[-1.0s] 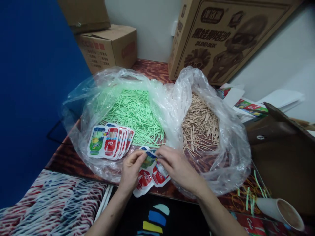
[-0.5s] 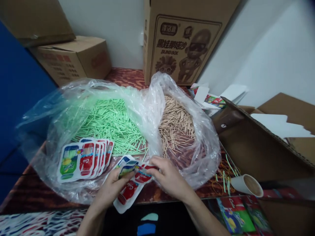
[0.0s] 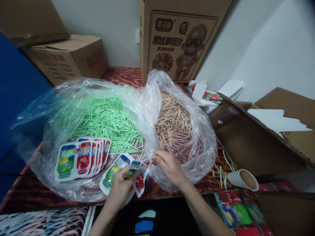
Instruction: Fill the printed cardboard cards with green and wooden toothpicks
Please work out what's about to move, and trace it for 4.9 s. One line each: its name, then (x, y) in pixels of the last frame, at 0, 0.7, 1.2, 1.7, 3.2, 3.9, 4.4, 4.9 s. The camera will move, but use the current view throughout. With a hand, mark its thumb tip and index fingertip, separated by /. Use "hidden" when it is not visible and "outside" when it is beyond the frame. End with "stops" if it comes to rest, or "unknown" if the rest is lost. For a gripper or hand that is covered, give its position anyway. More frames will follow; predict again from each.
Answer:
green and red printed soda card: (138, 174) (148, 174) (147, 154) (147, 155) (137, 165) (133, 171) (130, 173) (129, 172)
small bunch of wooden toothpicks: hidden hidden hidden hidden (166, 162) (163, 164) (154, 166) (149, 163)
left hand: (140, 171)/(140, 174) (151, 171)/(149, 175) (154, 153)/(152, 150) (154, 154)/(151, 150) (144, 163)/(143, 157) (136, 169)/(134, 165) (132, 171)/(132, 170) (129, 172)/(130, 171)
right hand: (154, 154)/(156, 163) (169, 137)/(170, 135) (172, 135)/(171, 139) (175, 147)/(173, 146) (165, 158)/(162, 157) (160, 163)/(153, 163) (153, 166)/(143, 165) (147, 163)/(139, 164)

